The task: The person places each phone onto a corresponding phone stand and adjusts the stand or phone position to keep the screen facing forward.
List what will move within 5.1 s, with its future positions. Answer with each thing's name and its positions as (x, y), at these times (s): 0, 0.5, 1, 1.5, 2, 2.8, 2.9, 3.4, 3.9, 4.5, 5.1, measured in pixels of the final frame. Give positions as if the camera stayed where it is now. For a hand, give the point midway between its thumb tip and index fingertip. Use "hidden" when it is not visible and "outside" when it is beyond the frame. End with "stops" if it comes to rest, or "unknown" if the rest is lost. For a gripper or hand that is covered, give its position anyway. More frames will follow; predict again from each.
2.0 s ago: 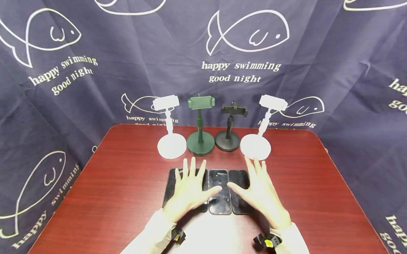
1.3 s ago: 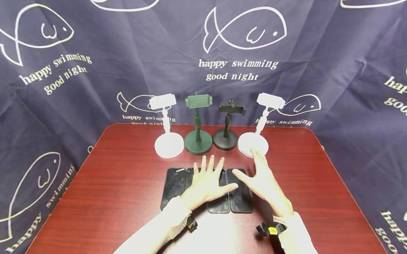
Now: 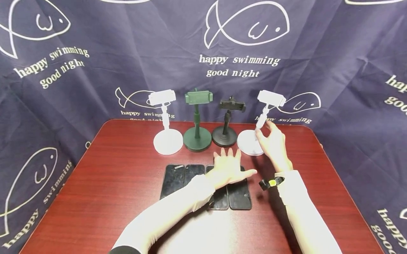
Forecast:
left hand: (251, 160) (252, 148) (251, 153) (248, 154) (249, 156) (248, 159) (248, 159) (248, 160) (244, 158) (246, 160) (245, 166)
right hand: (265, 126) (265, 120) (265, 120) (266, 121) (267, 124) (268, 128) (268, 129) (268, 129) (267, 129) (264, 131) (264, 144)

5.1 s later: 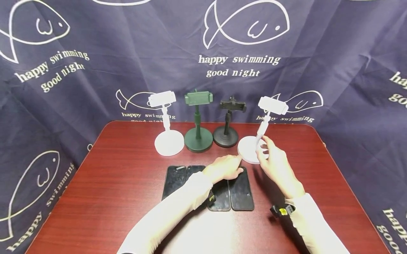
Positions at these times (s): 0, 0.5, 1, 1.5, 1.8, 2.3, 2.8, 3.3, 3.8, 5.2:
left hand: (246, 166) (240, 171) (239, 171) (239, 175) (240, 178) (240, 180) (241, 179) (240, 179) (240, 178) (246, 172)
right hand: (265, 144) (260, 170) (261, 184) (259, 194) (255, 195) (248, 204) (249, 201) (248, 200) (249, 204) (251, 193)

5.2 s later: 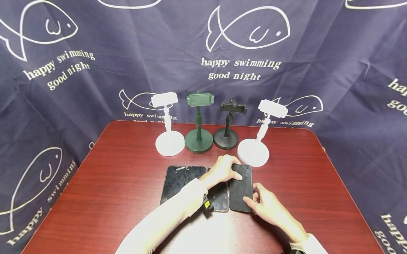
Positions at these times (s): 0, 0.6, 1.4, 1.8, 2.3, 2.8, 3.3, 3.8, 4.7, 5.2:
black smartphone: (241, 188) (242, 186) (246, 176) (247, 165) (241, 153) (239, 151) (248, 158) (251, 159) (258, 153) (258, 154)
left hand: (246, 174) (248, 171) (248, 157) (249, 156) (242, 152) (238, 153) (246, 161) (250, 161) stops
right hand: (250, 195) (251, 193) (256, 184) (255, 174) (250, 162) (246, 160) (257, 158) (260, 158) (268, 153) (270, 160)

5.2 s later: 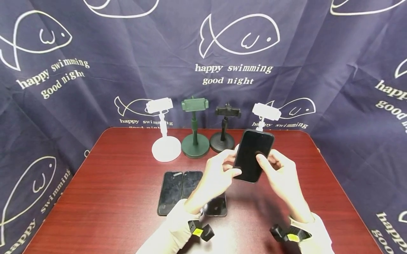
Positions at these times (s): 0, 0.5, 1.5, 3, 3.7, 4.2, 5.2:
white phone stand: (259, 128) (259, 128) (259, 128) (259, 128) (259, 128) (259, 128) (250, 135)
black smartphone: (253, 156) (249, 150) (247, 146) (272, 127) (278, 117) (273, 112) (272, 109)
left hand: (245, 164) (243, 159) (240, 154) (247, 143) (257, 125) (260, 109) (262, 105)
right hand: (264, 162) (256, 162) (253, 163) (274, 147) (283, 141) (277, 133) (273, 128)

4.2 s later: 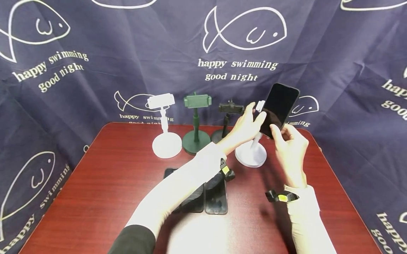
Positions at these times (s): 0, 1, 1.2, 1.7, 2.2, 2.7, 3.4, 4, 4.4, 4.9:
right hand: (281, 132) (277, 127) (277, 126) (277, 123) (288, 117) (290, 115) (286, 113) (289, 113) (290, 115) (291, 117)

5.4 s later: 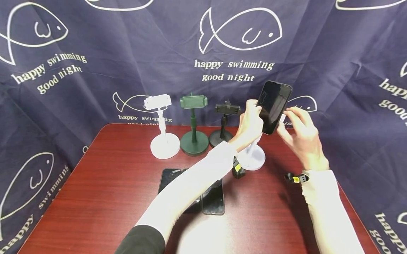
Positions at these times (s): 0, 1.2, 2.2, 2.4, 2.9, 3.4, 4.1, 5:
left hand: (263, 108) (265, 109) (264, 109) (264, 109) (263, 109) (261, 120) (246, 139) (221, 118)
right hand: (289, 117) (285, 117) (283, 116) (283, 116) (283, 116) (280, 122) (263, 144) (227, 150)

